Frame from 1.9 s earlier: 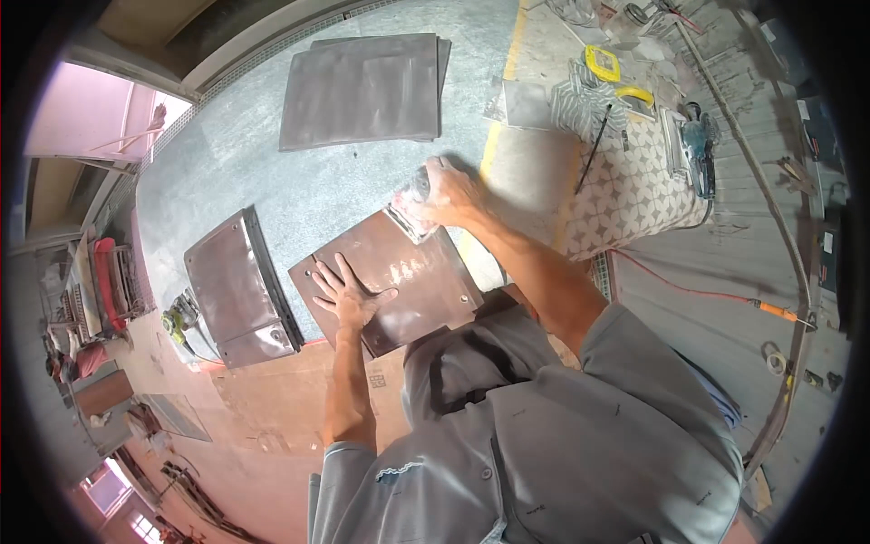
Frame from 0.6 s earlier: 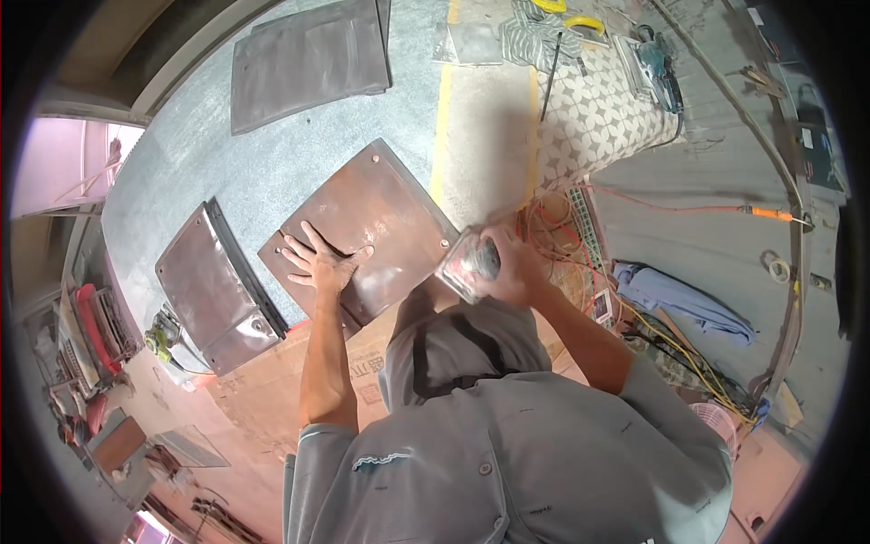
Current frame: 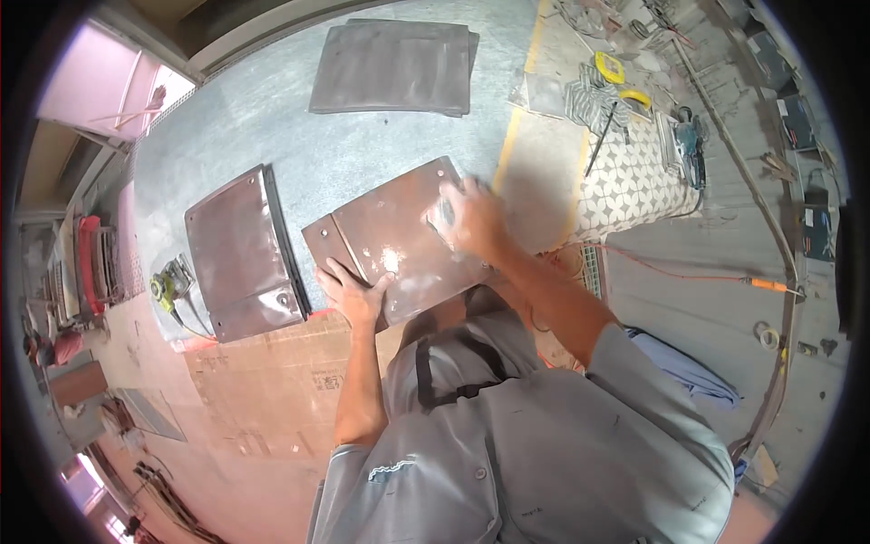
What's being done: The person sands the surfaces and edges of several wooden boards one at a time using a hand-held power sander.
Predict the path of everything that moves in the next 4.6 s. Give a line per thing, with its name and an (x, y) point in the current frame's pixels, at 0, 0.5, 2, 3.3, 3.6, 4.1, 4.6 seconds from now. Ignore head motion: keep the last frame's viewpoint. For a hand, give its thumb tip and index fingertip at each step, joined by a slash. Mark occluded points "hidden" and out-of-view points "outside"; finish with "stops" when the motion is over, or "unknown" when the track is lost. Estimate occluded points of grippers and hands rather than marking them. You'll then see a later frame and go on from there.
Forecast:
brown wooden board: (397, 241) (397, 239) (392, 226) (399, 234) (404, 225) (399, 226) (394, 219)
red and gray power sander: (446, 218) (461, 273) (390, 260) (309, 205) (313, 242) (331, 304) (333, 306)
left hand: (389, 279)/(326, 261) (378, 262)/(320, 245) (379, 252)/(361, 235) (325, 285)/(319, 286) (324, 311)/(346, 301) (332, 311)/(344, 302) (341, 308)/(354, 290)
right hand: (438, 216)/(445, 187) (458, 276)/(456, 253) (388, 263)/(386, 239) (298, 208)/(301, 189) (309, 246)/(305, 226) (338, 309)/(329, 298) (337, 305)/(324, 290)

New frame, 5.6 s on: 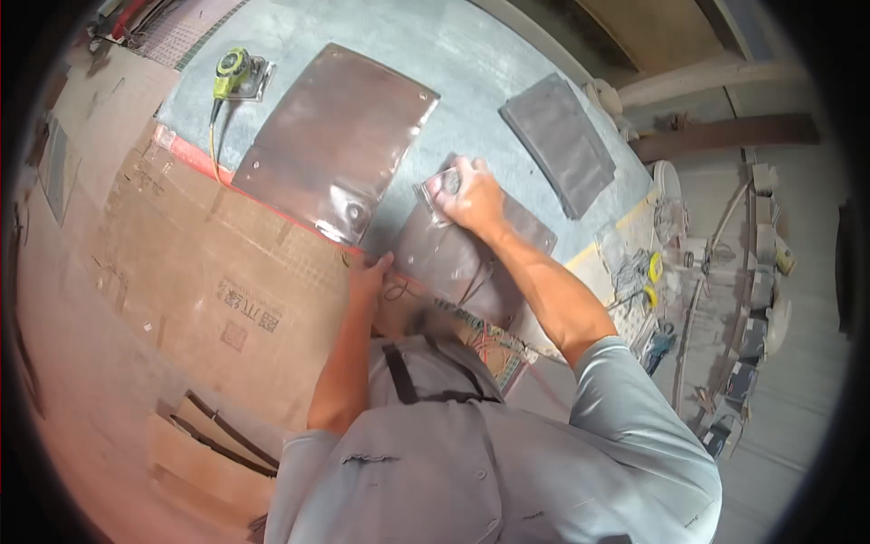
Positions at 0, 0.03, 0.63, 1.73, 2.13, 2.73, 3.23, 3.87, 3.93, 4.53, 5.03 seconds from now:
red and gray power sander: (443, 186) (437, 199) (450, 267) (514, 283) (515, 302) (466, 274) (497, 216) (505, 301) (516, 278) (512, 326) (551, 225)
left hand: (386, 253)/(379, 261) (383, 250)/(378, 260) (405, 251)/(391, 249) (437, 249)/(424, 197) (436, 249)/(424, 197) (435, 244)/(424, 197) (435, 243)/(426, 201) (434, 239)/(425, 199) (434, 239)/(425, 199) (431, 237)/(422, 197) (427, 236)/(415, 196)
right hand: (441, 176)/(460, 161) (432, 195)/(449, 179) (447, 272)/(455, 252) (511, 294)/(523, 270) (511, 313)/(523, 295) (467, 289)/(474, 272) (495, 215)/(513, 200) (505, 305)/(520, 291) (514, 278)/(530, 266) (510, 322)/(526, 315) (552, 215)/(567, 216)

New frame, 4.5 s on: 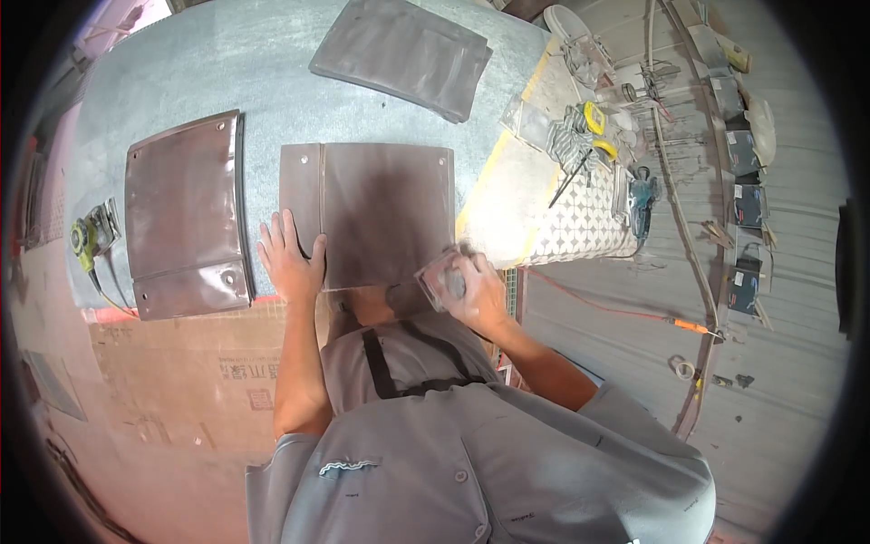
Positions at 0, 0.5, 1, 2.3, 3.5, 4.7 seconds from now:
brown wooden board: (368, 215) (369, 213) (352, 209) (372, 153) hidden (402, 168)
red and gray power sander: (446, 279) (434, 147) (428, 230) (545, 284) (342, 408) (594, 226)
left hand: (320, 239)/(286, 211) (317, 239)/(281, 213) (289, 271)/(292, 279) (377, 253)/(363, 218) (325, 273)/(315, 247) (364, 259)/(355, 224)
right hand: (441, 277)/(454, 260) (427, 135)/(448, 125) (426, 233)/(431, 213) (557, 292)/(570, 269) (415, 384)/(285, 412) (602, 238)/(617, 202)

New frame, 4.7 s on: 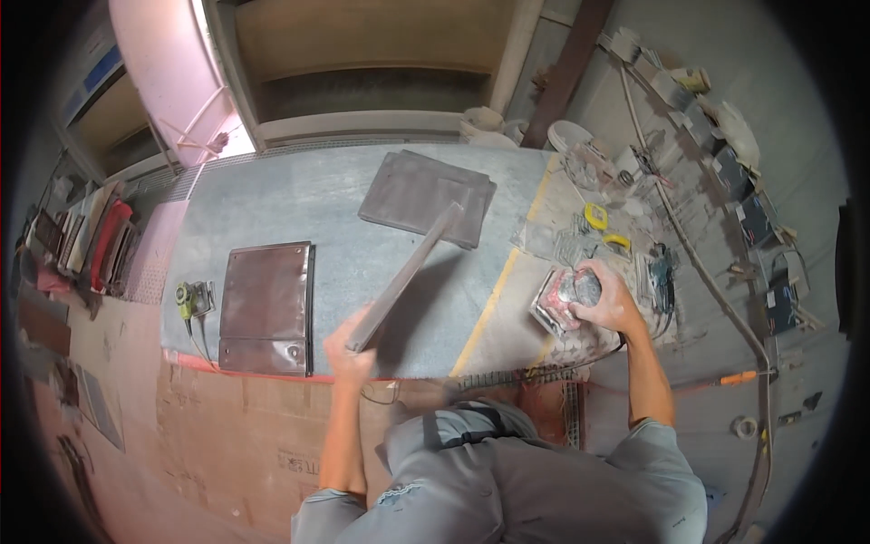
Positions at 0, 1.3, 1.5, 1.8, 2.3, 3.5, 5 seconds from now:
brown wooden board: (405, 276) (403, 324) (403, 322) (399, 314) stops
red and gray power sander: (565, 298) (448, 274) (446, 263) (456, 330) (469, 331) (420, 278) (398, 353)
left hand: (378, 332)/(370, 307) (375, 331)/(337, 313) (373, 329)/(336, 312) (393, 321)/(372, 308) (467, 323)/(473, 322) (416, 266)/(421, 275) (388, 352)/(394, 351)
right hand: (576, 306)/(582, 272) (445, 268)/(456, 257) (440, 254)/(453, 243) (453, 330)/(463, 316) (460, 351)/(464, 327) (418, 302)/(420, 275) (386, 379)/(383, 350)

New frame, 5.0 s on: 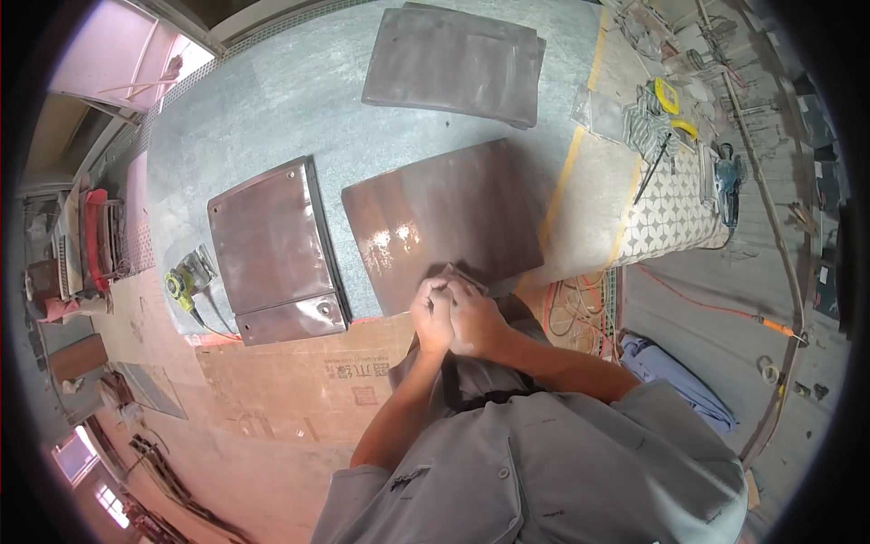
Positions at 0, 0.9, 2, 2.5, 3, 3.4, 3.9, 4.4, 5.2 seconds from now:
red and gray power sander: (453, 284) (404, 279) (398, 302) (344, 184) (363, 252) (404, 284) (436, 294) (475, 280) (478, 272)
left hand: (440, 283)/(447, 280) (390, 275)/(398, 271) (379, 302)/(389, 294) (338, 165)/(347, 173) (353, 243)/(363, 243) (389, 279)/(393, 275) (362, 246)/(366, 242) (367, 251)/(362, 246) (352, 249)/(356, 245)
right hand: (444, 320)/(435, 285) (402, 315)/(389, 282) (399, 339)/(384, 310) (355, 209)/(351, 188) (371, 286)/(359, 252) (407, 318)/(397, 293) (440, 303)/(430, 290) (479, 296)/(471, 282) (485, 296)/(470, 282)

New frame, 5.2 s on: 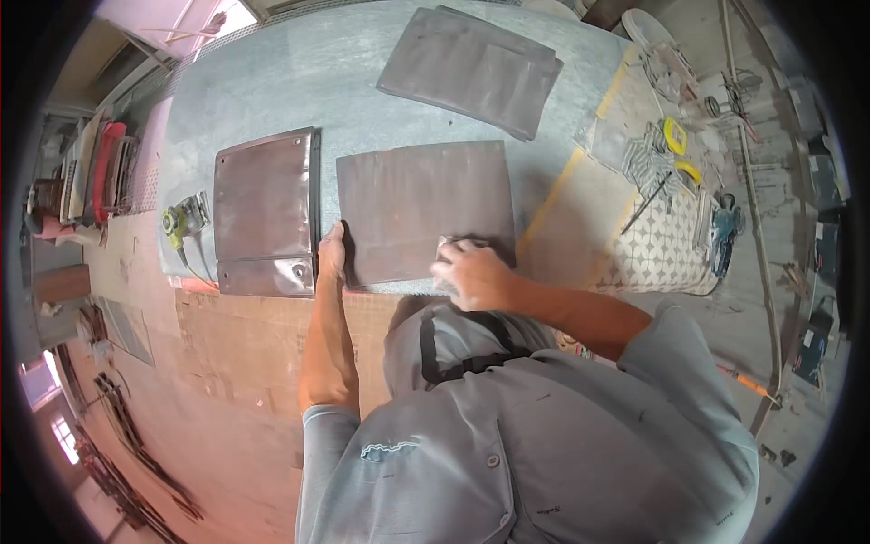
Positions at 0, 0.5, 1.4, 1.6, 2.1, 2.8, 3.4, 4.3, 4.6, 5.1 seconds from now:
brown wooden board: (427, 211) (427, 212) (430, 217) (429, 213) (423, 209) (424, 207) (427, 182) (415, 233) (466, 207) hidden
red and gray power sander: (450, 265) (395, 229) (380, 174) (459, 154) (504, 268) (493, 230) (557, 256) (447, 335) (623, 242) (355, 352)
left hand: (340, 224)/(345, 223) (328, 224)/(347, 226) (355, 233)/(349, 222) (351, 231)/(348, 220) (355, 262)/(348, 261) (357, 265)/(354, 270) (401, 248)/(380, 220) (410, 262)/(405, 231) (413, 258)/(407, 223) (388, 240)/(385, 221)
right hand: (453, 290)/(441, 273) (398, 244)/(387, 228) (367, 182)/(359, 162) (451, 158)/(454, 137) (501, 279)/(503, 256) (485, 225)/(500, 208) (562, 259)/(580, 237) (491, 358)/(435, 315) (640, 273)/(623, 205) (399, 354)/(322, 326)

